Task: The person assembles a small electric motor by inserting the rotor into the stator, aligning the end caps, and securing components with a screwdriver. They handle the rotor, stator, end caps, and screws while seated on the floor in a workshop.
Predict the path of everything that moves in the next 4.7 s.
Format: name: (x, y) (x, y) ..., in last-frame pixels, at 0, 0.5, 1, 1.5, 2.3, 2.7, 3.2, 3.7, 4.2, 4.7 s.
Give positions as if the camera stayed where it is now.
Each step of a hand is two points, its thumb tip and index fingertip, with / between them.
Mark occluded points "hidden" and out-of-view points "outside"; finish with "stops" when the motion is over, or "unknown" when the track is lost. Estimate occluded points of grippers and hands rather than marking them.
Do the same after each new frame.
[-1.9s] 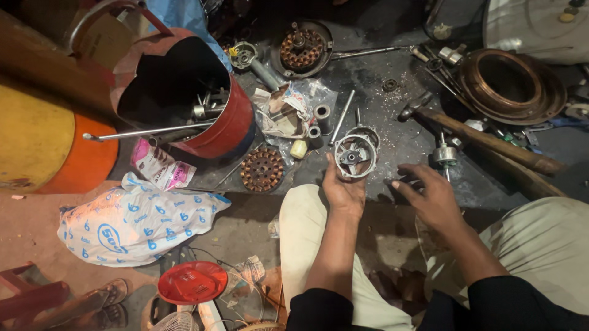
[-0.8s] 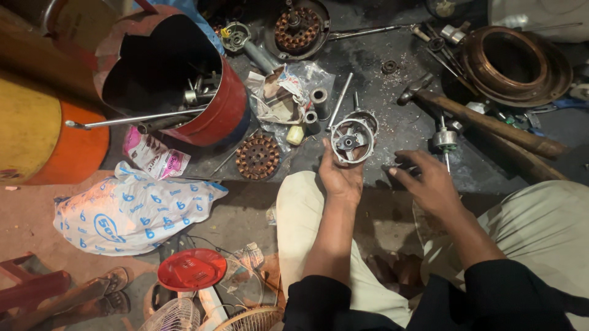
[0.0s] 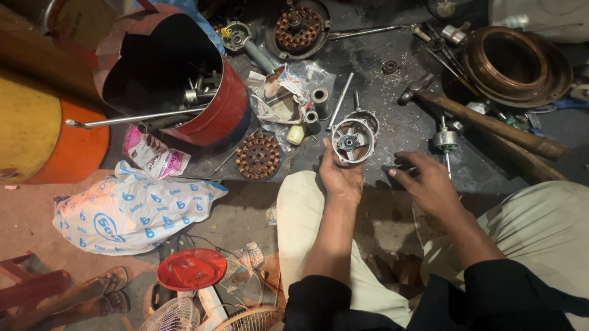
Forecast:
silver motor end cap: (352, 142) (348, 156) (335, 198) (326, 208) (315, 192) (318, 190) (336, 194) (353, 198) (361, 198) (369, 203)
rotor with steel shaft: (445, 140) (445, 140) (445, 140) (445, 140) (382, 197) (376, 196) (391, 208) (385, 211) (378, 220) (379, 219)
left hand: (325, 140)/(345, 127) (320, 157)/(341, 143) (314, 190)/(329, 181) (302, 197)/(317, 187) (289, 190)/(304, 180) (300, 187)/(309, 179) (316, 187)/(327, 179) (337, 194)/(350, 178) (347, 196)/(355, 178) (359, 211)/(365, 180)
right hand: (394, 171)/(402, 154) (387, 187)/(395, 169) (373, 217)/(392, 187) (363, 222)/(382, 190) (380, 199)/(394, 179) (384, 197)/(400, 185) (394, 208)/(411, 190) (384, 209)/(404, 194) (377, 221)/(396, 204) (378, 221)/(393, 207)

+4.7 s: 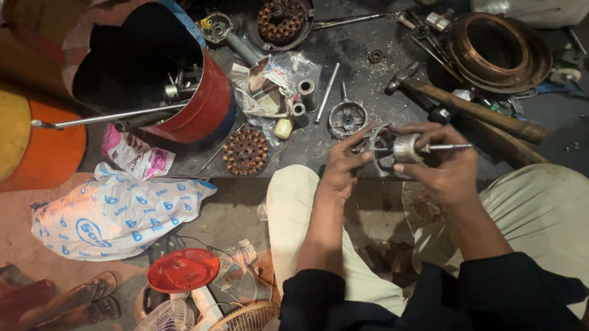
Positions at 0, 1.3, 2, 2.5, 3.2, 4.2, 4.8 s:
silver motor end cap: (383, 151) (389, 151) (396, 150) (349, 135) (340, 140) (345, 143) (345, 147)
rotor with steel shaft: (408, 148) (412, 147) (428, 141) (441, 133) (403, 104) (422, 108) (422, 108)
crumpled newspaper wrapping: hidden hidden hidden (351, 21) (351, 21) (356, 38) (376, 32)
left hand: (373, 158)/(377, 127) (379, 163)/(379, 128) (381, 166)/(382, 129) (329, 126)/(340, 123) (316, 132)/(327, 127) (319, 136)/(332, 131) (319, 140)/(334, 134)
right hand: (396, 167)/(417, 146) (400, 165)/(423, 144) (411, 158)/(438, 131) (426, 123)/(437, 113) (400, 83)/(413, 70) (367, 61)/(373, 59) unknown

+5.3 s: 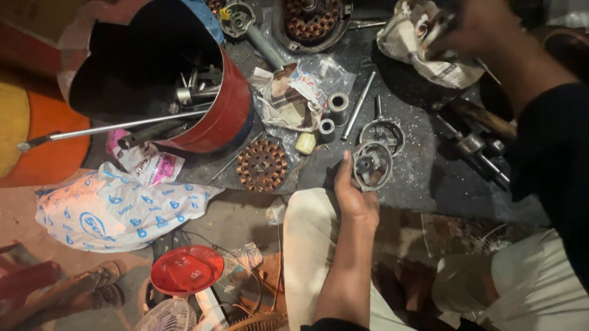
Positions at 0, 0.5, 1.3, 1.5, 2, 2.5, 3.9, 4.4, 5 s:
silver motor end cap: (372, 165) (404, 185) (431, 197) (417, 223) (404, 206) (378, 188) (378, 181) (377, 178) (388, 191)
stator with white-wrapped copper windings: (434, 28) (506, 102) (468, 167) (469, 166) (508, 159) (530, 178) (447, 183) stops
left hand: (343, 155)/(361, 145) (377, 147)/(399, 155) (440, 181)/(425, 168) (437, 187)/(435, 187) (405, 170)/(409, 179) (367, 157)/(376, 154) (385, 158)/(381, 160) (375, 157)/(368, 157) outside
right hand: (422, 50)/(435, 16) (555, 87)/(517, 73) (454, 165)/(457, 155) (456, 162)/(466, 159) (491, 160)/(514, 123) (460, 176)/(536, 120) (453, 154)/(434, 149) (443, 141)/(435, 162) (442, 154)/(429, 167)

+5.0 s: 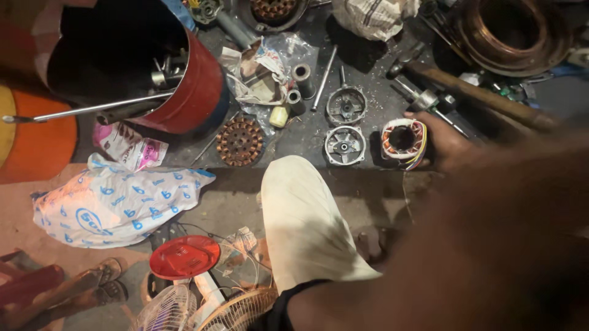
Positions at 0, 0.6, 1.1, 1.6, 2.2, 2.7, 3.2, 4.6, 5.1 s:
rotor with steel shaft: (424, 100) (424, 100) (424, 100) (425, 98) (404, 95) (388, 66) (423, 95) (400, 135) (414, 117)
stator with white-wrapped copper windings: (403, 141) (401, 140) (394, 129) (481, 89) (479, 83) (444, 90) (428, 94) (418, 101) (406, 108)
right hand: (408, 120)/(397, 134) (407, 113)/(402, 132) (408, 111)/(398, 127) (514, 68)/(477, 60) (523, 61)/(484, 58) (482, 71)/(448, 66) (460, 81)/(431, 77) (449, 87)/(428, 75) (428, 101)/(408, 89)

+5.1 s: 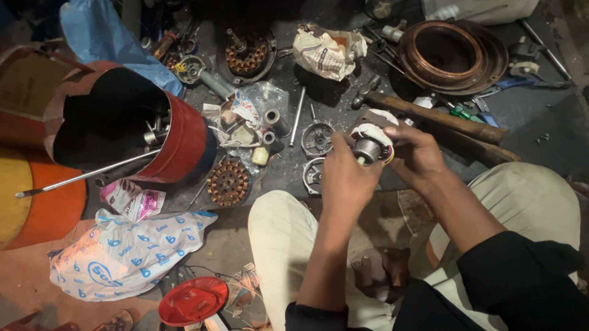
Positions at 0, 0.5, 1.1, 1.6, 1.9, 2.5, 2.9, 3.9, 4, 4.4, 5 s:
rotor with steel shaft: (366, 151) (366, 149) (369, 148) (376, 142) (378, 147) (368, 160) (366, 162) (379, 169) (412, 164) (421, 139) (397, 140)
stator with white-wrapped copper windings: (374, 136) (371, 138) (375, 141) (377, 144) (374, 151) (364, 167) (363, 171) (363, 179) (363, 178) (357, 176) (352, 174)
left hand: (382, 161)/(350, 142) (379, 154)/(355, 141) (370, 158)/(362, 153) (365, 169)/(357, 159) (362, 174)/(355, 157) (352, 173)/(358, 161) (345, 174)/(354, 160) (343, 177)/(360, 166) (343, 177)/(356, 165) (331, 180)/(344, 167) (327, 174)/(337, 163)
right hand: (391, 129)/(373, 119) (389, 129)/(374, 124) (390, 141)/(371, 120) (396, 166)/(375, 114) (392, 178)/(371, 119) (377, 196)/(353, 142) (378, 198)/(353, 143) (397, 165)/(393, 174) (437, 145)/(426, 158) (402, 144)/(412, 131) (389, 145)/(392, 131)

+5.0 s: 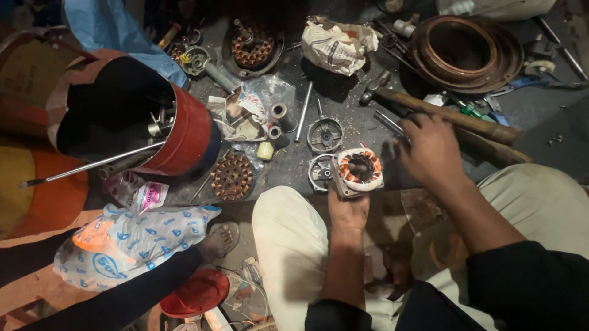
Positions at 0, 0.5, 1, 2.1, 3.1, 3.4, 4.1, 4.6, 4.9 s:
silver motor end cap: (323, 172) (323, 172) (323, 172) (323, 172) (323, 172) (325, 171) (312, 162) (304, 180) (319, 175)
rotor with steel shaft: (408, 137) (387, 117) stops
stator with white-wrapped copper windings: (358, 171) (367, 160) (365, 162) (372, 164) (389, 145) (405, 142) (422, 133) stops
left hand: (333, 170)/(343, 159) (348, 170)/(346, 153) (358, 159)/(350, 157) (363, 164)/(355, 148) (374, 158)/(353, 137) (314, 168)/(301, 163) (269, 156)/(308, 140) (295, 184)/(331, 167) (309, 154)/(337, 159)
right hand: (397, 143)/(400, 128) (379, 155)/(375, 141) (378, 157)/(376, 137) (384, 155)/(386, 137) (389, 161)/(388, 120) (415, 128)/(403, 119) (442, 106)/(419, 105) stops

